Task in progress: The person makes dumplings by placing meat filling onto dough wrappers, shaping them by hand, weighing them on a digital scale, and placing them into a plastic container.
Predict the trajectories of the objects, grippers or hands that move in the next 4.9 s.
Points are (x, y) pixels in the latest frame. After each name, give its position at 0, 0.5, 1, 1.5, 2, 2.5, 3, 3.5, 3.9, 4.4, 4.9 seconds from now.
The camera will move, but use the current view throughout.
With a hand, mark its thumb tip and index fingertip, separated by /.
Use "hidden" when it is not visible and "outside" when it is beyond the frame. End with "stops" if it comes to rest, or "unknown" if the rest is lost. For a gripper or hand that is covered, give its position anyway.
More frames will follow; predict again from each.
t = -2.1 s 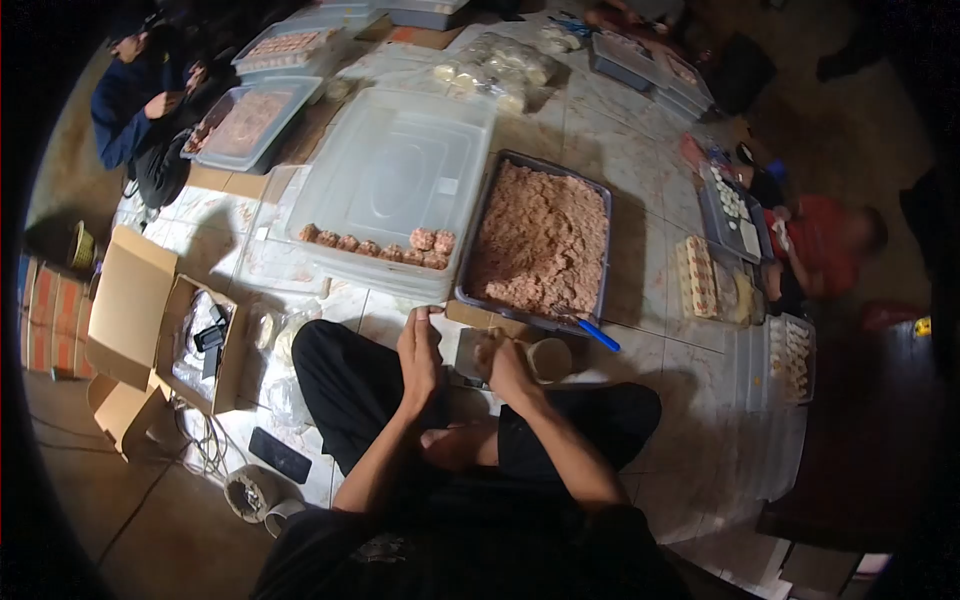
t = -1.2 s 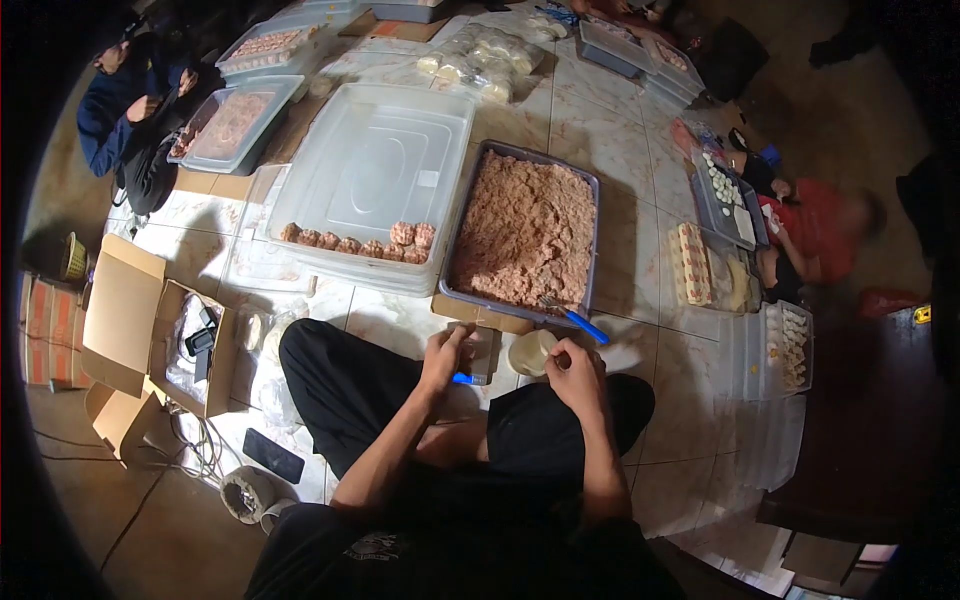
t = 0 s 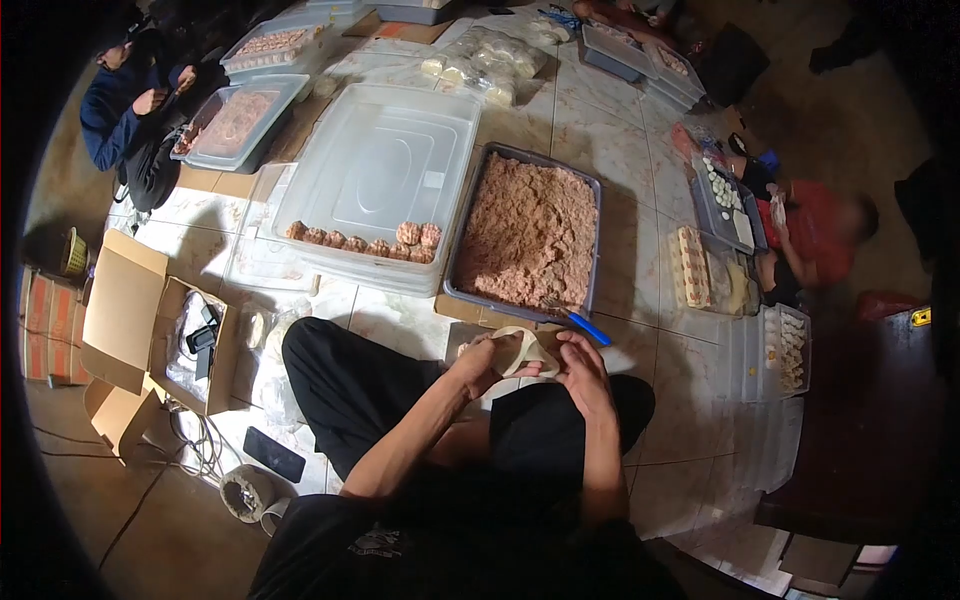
blue-handled fork: (582, 324) (582, 324) (519, 294) (534, 261) (512, 286) (486, 315) (485, 325) (483, 336) (466, 331) (470, 338) (478, 304)
dumpling wrapper with meat filling: (521, 354) (461, 345) (445, 315) (456, 306) (459, 306) (456, 310) (428, 330) (424, 316) (443, 328) (448, 331) (467, 356)
left hand: (508, 334)/(525, 336) (453, 329)/(463, 331) (440, 297)/(451, 304) (452, 294)/(461, 295) (451, 294)/(459, 298) (476, 315)/(469, 303) (397, 302)/(435, 306) (387, 296)/(435, 295) (403, 303)/(452, 308) (410, 301)/(460, 306) (484, 352)/(483, 329)
right hand: (558, 353)/(561, 335) (561, 358)/(573, 344) (538, 298)/(538, 298) (485, 280)/(493, 272) (486, 283)/(495, 281) (489, 320)/(490, 315) (488, 269)/(492, 270) (492, 340)/(495, 339) (470, 344)/(475, 343) (478, 351)/(487, 346) (489, 317)/(495, 319)

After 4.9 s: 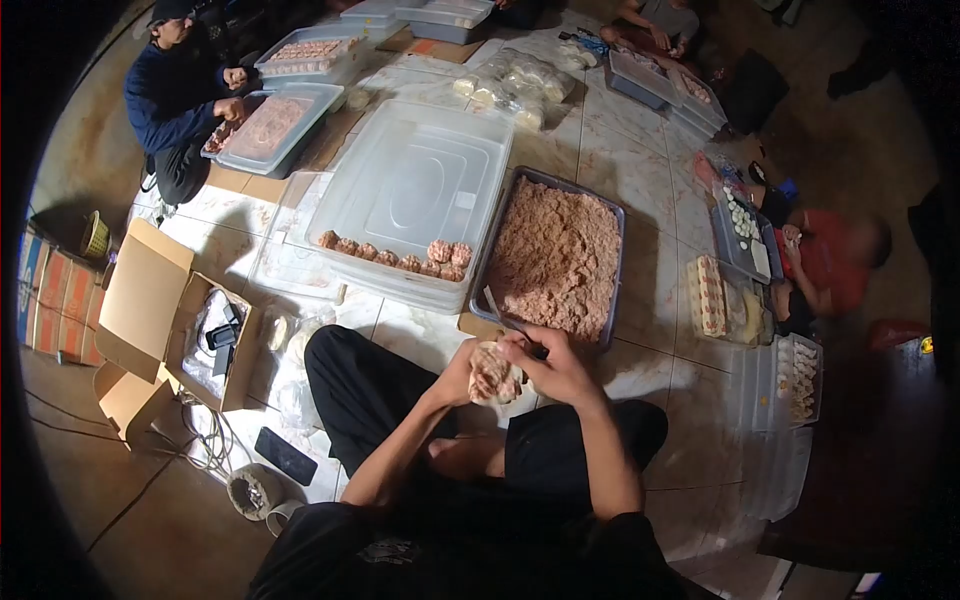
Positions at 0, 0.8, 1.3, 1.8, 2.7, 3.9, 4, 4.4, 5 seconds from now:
blue-handled fork: (506, 324) (542, 359) (539, 367) (542, 398) (529, 355) (536, 360) (532, 362) (551, 358) (528, 341)
dumpling wrapper with meat filling: (492, 374) (494, 347) (483, 349) (494, 348) (495, 337) (503, 346) (502, 350) (491, 344) (492, 336)
left hand: (509, 371)/(508, 348) (527, 360)/(509, 351) (526, 368)/(503, 325) (539, 369)/(512, 347) (510, 352)/(507, 333) (528, 351)/(515, 338) (509, 358)/(506, 346) (521, 363)/(512, 351) (518, 351)/(505, 344)
right hand: (515, 337)/(521, 340) (550, 370)/(549, 356) (555, 385)/(555, 378) (533, 390)/(531, 386) (544, 363)/(552, 367) (546, 359)/(552, 369) (546, 365)/(556, 373) (560, 358)/(568, 366) (541, 347)/(546, 349)

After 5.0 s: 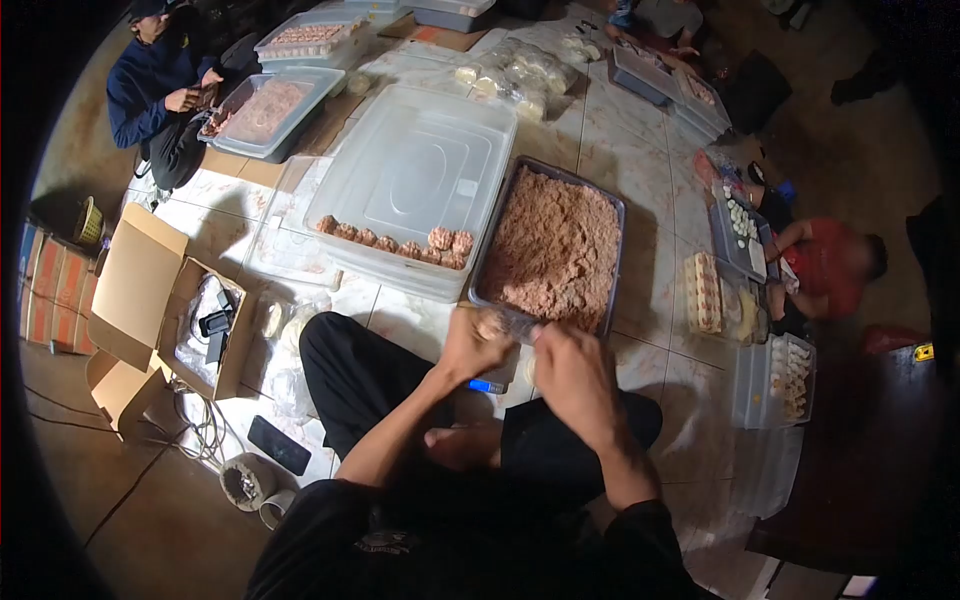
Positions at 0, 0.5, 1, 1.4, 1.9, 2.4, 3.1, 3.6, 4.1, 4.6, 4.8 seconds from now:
blue-handled fork: (530, 331) (559, 327) (578, 324) (578, 324) (578, 324) (578, 324) (578, 324) (578, 324) (578, 324) (552, 309) (571, 298)
meat dumpling: hidden hidden hidden hidden (487, 359) (488, 360) (464, 282) (446, 218) stops
dumpling wrapper with meat filling: (490, 325) (466, 339) (462, 335) (469, 211) (446, 225) (468, 223) stops
dumpling wrapper with meat filling: hidden hidden hidden hidden hidden hidden hidden hidden (551, 366) (504, 390) (471, 356)
left hand: (519, 341)/(506, 334) (493, 339)/(475, 344) (471, 337)/(464, 330) (494, 373)/(490, 346) (430, 310)/(428, 311) (434, 315)/(431, 313) (428, 314)/(426, 315) (427, 314)/(427, 317) (520, 344)/(523, 350) (496, 359)/(510, 364) (467, 320)/(480, 330)
right hand: (545, 338)/(549, 340) (541, 309)/(536, 279) (504, 344)/(500, 331) (447, 219)/(445, 204) (431, 210)/(436, 209) (489, 372)/(489, 348) (411, 192)/(445, 201) (494, 265)/(505, 246) (559, 381)/(565, 380) (560, 321)/(562, 322) (571, 297)/(571, 297)

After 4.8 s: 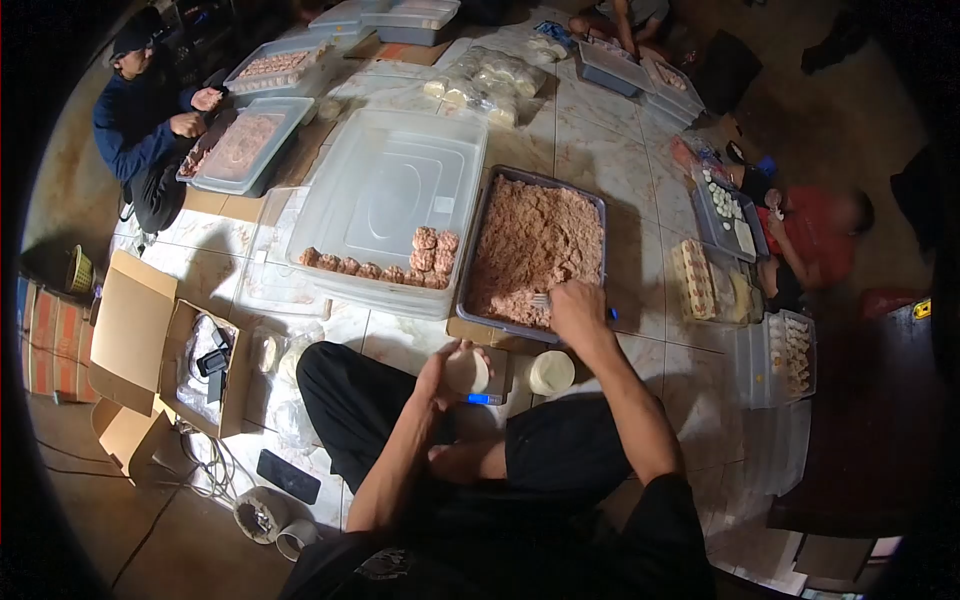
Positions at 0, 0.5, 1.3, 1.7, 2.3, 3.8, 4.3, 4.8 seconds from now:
blue-handled fork: (558, 303) (544, 300) (502, 332) (513, 292) (491, 358) (492, 349) (509, 325) (511, 302)
dumpling wrapper with meat filling: (465, 372) (478, 348) (476, 326) (450, 340) (452, 360) (454, 351) (459, 345) (491, 346)
left hand: (457, 336)/(471, 345) (462, 316)/(473, 326) (491, 321)/(494, 316) (435, 319)/(445, 326) (420, 323)/(465, 326) (424, 317)/(470, 319) (422, 316)/(463, 315) (501, 352)/(498, 329)
right hand: (557, 303)/(557, 302) (502, 316)/(501, 311) (507, 340)/(505, 318) (518, 291)/(518, 290) (497, 369)/(502, 366) (503, 357)/(509, 354) (502, 345)/(519, 336) (522, 318)/(526, 314)

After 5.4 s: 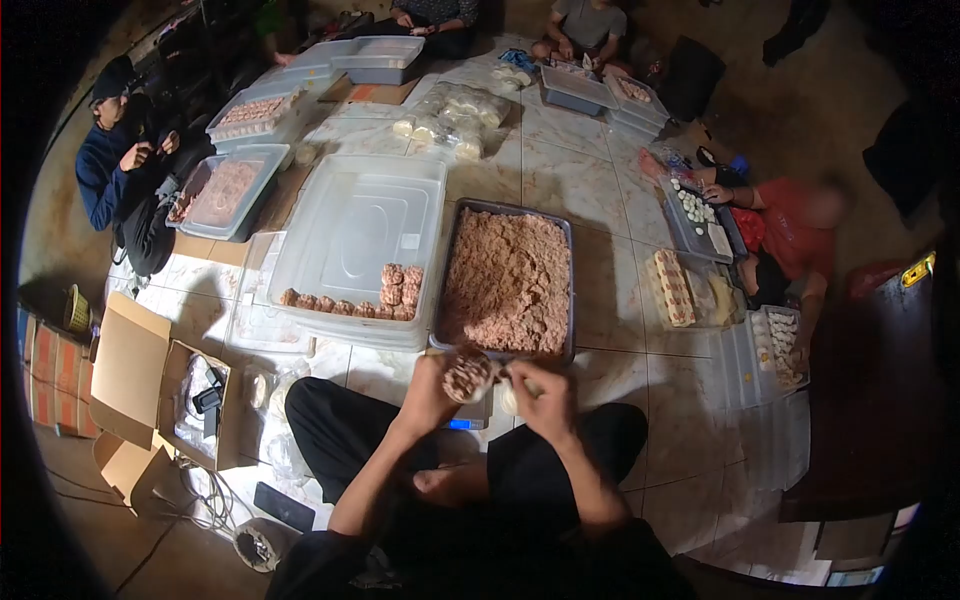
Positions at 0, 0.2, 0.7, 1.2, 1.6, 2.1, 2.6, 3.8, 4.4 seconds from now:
blue-handled fork: (506, 374) (508, 392) (495, 396) (502, 390) (522, 373) (515, 371) (522, 366) (486, 385) (529, 378)
dumpling wrapper with meat filling: (466, 376) (462, 381) (454, 378) (450, 368) (445, 362) (458, 368) (455, 375) (467, 381) (448, 388)
left hand: (480, 382)/(477, 358) (484, 382)/(474, 360) (488, 393)/(465, 371) (492, 381)/(469, 364) (485, 371)/(462, 368) (483, 376)/(468, 373) (481, 388)/(465, 376) (483, 390)/(480, 370) (469, 410)/(460, 378)
right hand: (513, 373)/(512, 367) (498, 392)/(495, 386) (492, 401)/(487, 389) (505, 396)/(504, 385) (525, 383)/(529, 383) (521, 372)/(529, 377) (534, 366)/(543, 375) (495, 384)/(508, 391) (525, 400)/(536, 394)

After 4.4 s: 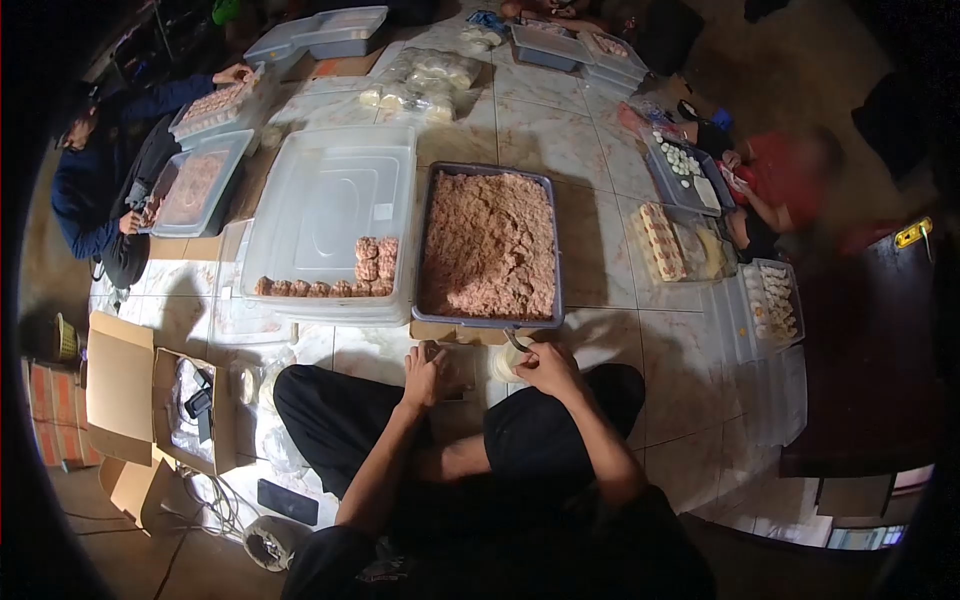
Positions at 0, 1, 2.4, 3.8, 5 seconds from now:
blue-handled fork: (519, 343) (485, 371) (477, 269) (452, 331) (470, 335)
dumpling wrapper with meat filling: (513, 360) (458, 375) (417, 335) (422, 334) (416, 359)
left hand: (460, 381)/(447, 349) (440, 333)/(480, 353) (421, 320)/(430, 331) (402, 328)/(419, 321) (384, 326)/(422, 326)
right hand: (517, 367)/(527, 360) (465, 375)/(483, 366) (472, 265)/(475, 269) (453, 331)/(458, 329) (449, 351)/(462, 331)

